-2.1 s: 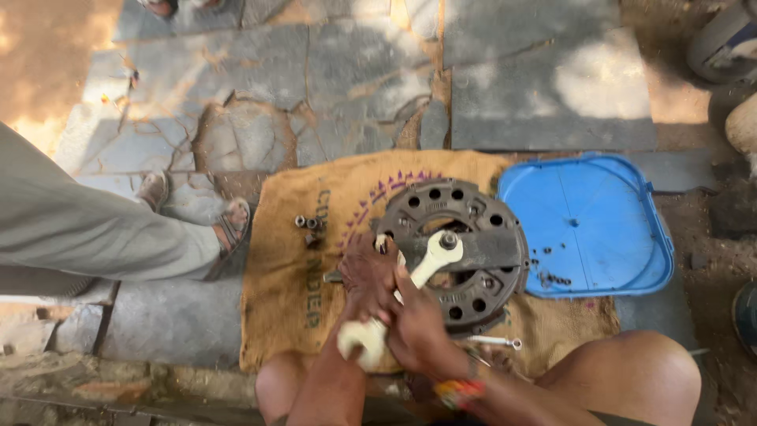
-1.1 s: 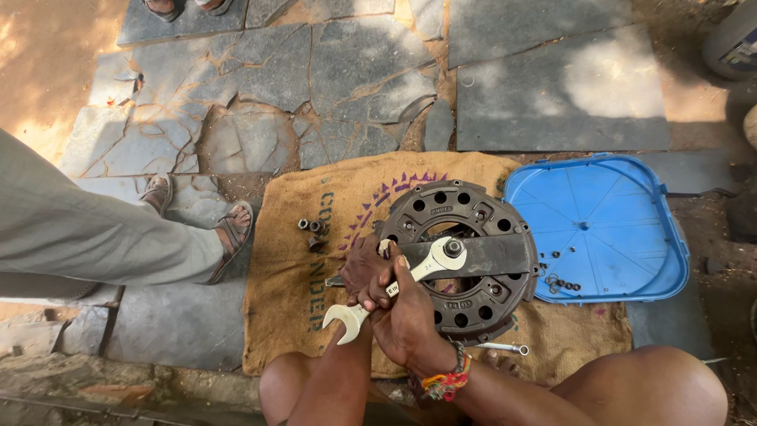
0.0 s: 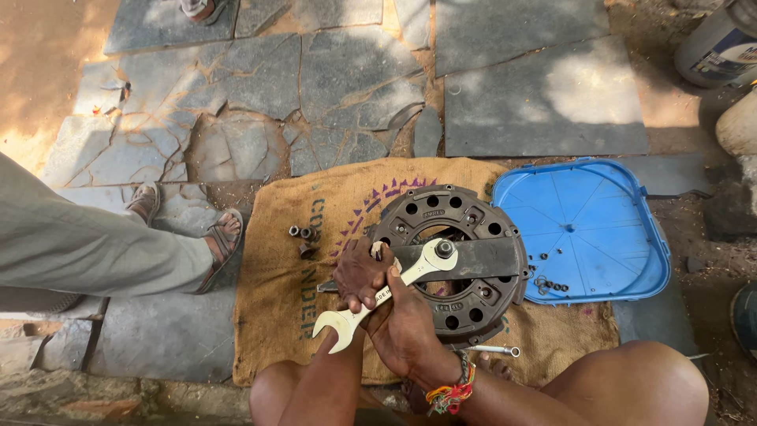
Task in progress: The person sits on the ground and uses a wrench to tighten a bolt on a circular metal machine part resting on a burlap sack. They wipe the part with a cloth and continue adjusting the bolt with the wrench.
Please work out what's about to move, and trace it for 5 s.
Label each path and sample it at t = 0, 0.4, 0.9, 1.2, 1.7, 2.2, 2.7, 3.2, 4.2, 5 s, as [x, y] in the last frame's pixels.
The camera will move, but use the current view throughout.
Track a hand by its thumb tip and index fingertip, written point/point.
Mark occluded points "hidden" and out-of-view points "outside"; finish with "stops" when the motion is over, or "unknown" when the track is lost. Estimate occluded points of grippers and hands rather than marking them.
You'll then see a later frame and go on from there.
large silver open-ended wrench: [388, 292] [453, 314] [425, 327] [392, 293] [449, 313] [424, 320] [394, 295] [458, 339] [392, 301] [417, 324]
right hand: [395, 265]/[377, 283] [436, 299]/[438, 318] [424, 315]/[410, 333] [400, 279]/[381, 294] [426, 298]/[428, 315] [422, 299]/[408, 320] [393, 275]/[380, 290] [451, 324]/[442, 343] [397, 279]/[374, 293] [417, 301]/[399, 326]

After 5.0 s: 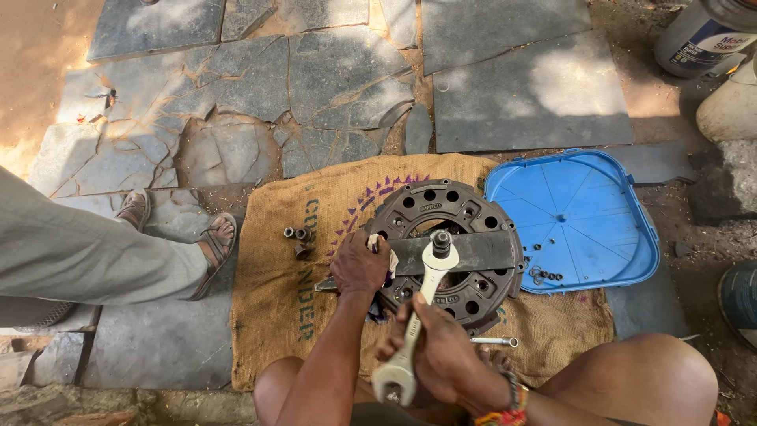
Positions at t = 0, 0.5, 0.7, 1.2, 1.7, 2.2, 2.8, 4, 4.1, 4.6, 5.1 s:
large silver open-ended wrench: [420, 315] [388, 286] [391, 292] [459, 310] [443, 326] [404, 314] [383, 293] [451, 303] [448, 312] [437, 308] [455, 310]
right hand: [419, 293]/[402, 318] [396, 267]/[376, 284] [393, 267]/[378, 286] [450, 297]/[444, 320] [433, 303]/[424, 329] [404, 293]/[388, 309] [393, 274]/[369, 290] [449, 285]/[437, 310] [444, 289]/[430, 315] [436, 288]/[420, 313] [436, 317]/[440, 310]

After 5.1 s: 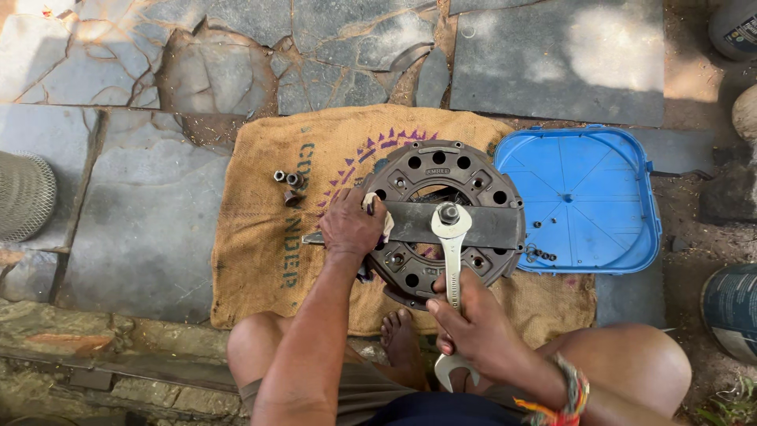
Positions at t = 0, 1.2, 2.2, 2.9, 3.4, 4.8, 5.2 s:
large silver open-ended wrench: [454, 293] [404, 276] [390, 262] [456, 306] [390, 275] [393, 253] [412, 276]
left hand: [378, 200]/[365, 198] [378, 203]/[364, 206] [382, 198]/[378, 186] [385, 203]/[369, 193] [406, 212]/[373, 208] [391, 206]/[370, 208] [390, 206]/[373, 206]
right hand: [433, 300]/[438, 291] [397, 264]/[394, 267] [399, 231]/[381, 230] [452, 284]/[436, 303] [402, 247]/[378, 263] [406, 228]/[383, 241] [405, 261]/[403, 268]

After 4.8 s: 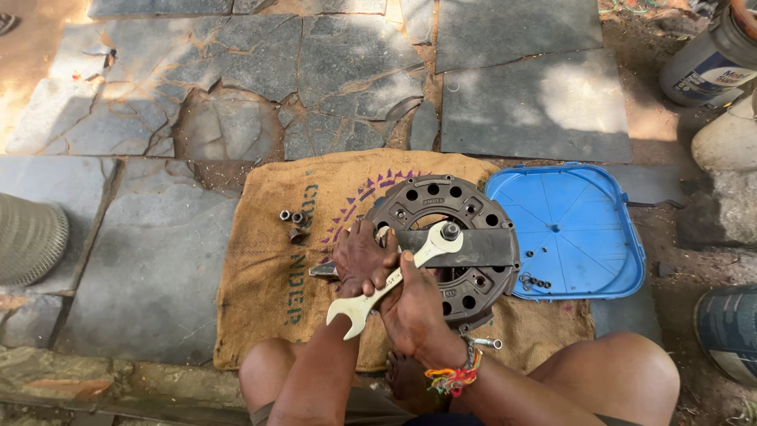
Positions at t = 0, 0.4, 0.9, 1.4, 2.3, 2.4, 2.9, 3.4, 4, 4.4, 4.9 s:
large silver open-ended wrench: [396, 277] [414, 299] [434, 318] [394, 277] [395, 297] [386, 280] [450, 299] [406, 300] [381, 269] [444, 305] [380, 284]
right hand: [407, 254]/[387, 266] [407, 285]/[405, 292] [434, 292]/[419, 310] [402, 257]/[387, 269] [407, 272]/[384, 289] [402, 260]/[380, 272] [436, 294]/[434, 302] [406, 282]/[392, 296] [382, 245]/[370, 261] [436, 290]/[430, 308] [387, 261]/[369, 279]

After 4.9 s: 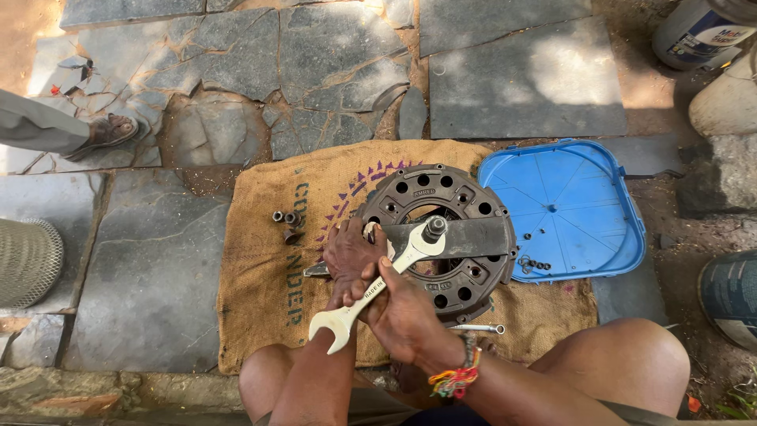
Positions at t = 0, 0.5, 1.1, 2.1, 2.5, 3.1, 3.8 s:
large silver open-ended wrench: [381, 284] [380, 266] [453, 315] [452, 296] [426, 308] [387, 278] [388, 290]
right hand: [388, 260]/[369, 280] [387, 228]/[371, 253] [446, 298]/[439, 318] [438, 301]/[436, 307] [418, 293]/[407, 309] [389, 264]/[382, 276] [388, 273]/[373, 291]

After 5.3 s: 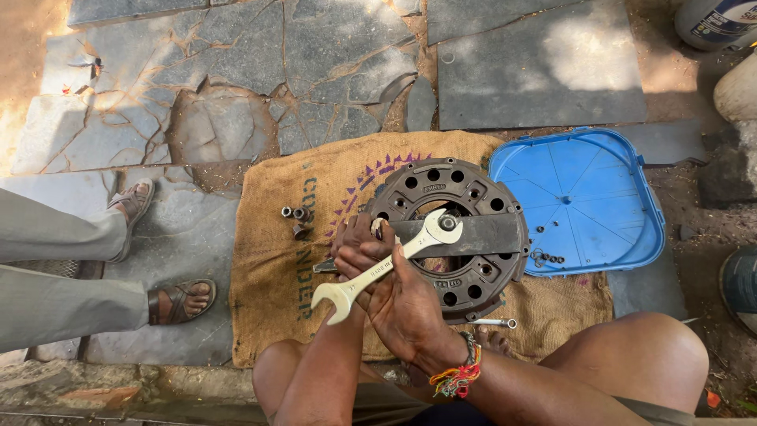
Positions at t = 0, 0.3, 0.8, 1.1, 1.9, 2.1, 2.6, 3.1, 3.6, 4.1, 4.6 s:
large silver open-ended wrench: [389, 264] [388, 268] [444, 309] [464, 320] [392, 272] [457, 303] [417, 312] [388, 288] [455, 330] [388, 289] [442, 313]
right hand: [406, 251]/[368, 257] [404, 252]/[367, 256] [430, 282]/[419, 298] [456, 303]/[444, 330] [398, 254]/[381, 274] [438, 293]/[436, 311] [414, 296]/[398, 314] [383, 271]/[373, 286] [446, 306]/[438, 333] [390, 262]/[371, 283] [425, 299]/[422, 309]

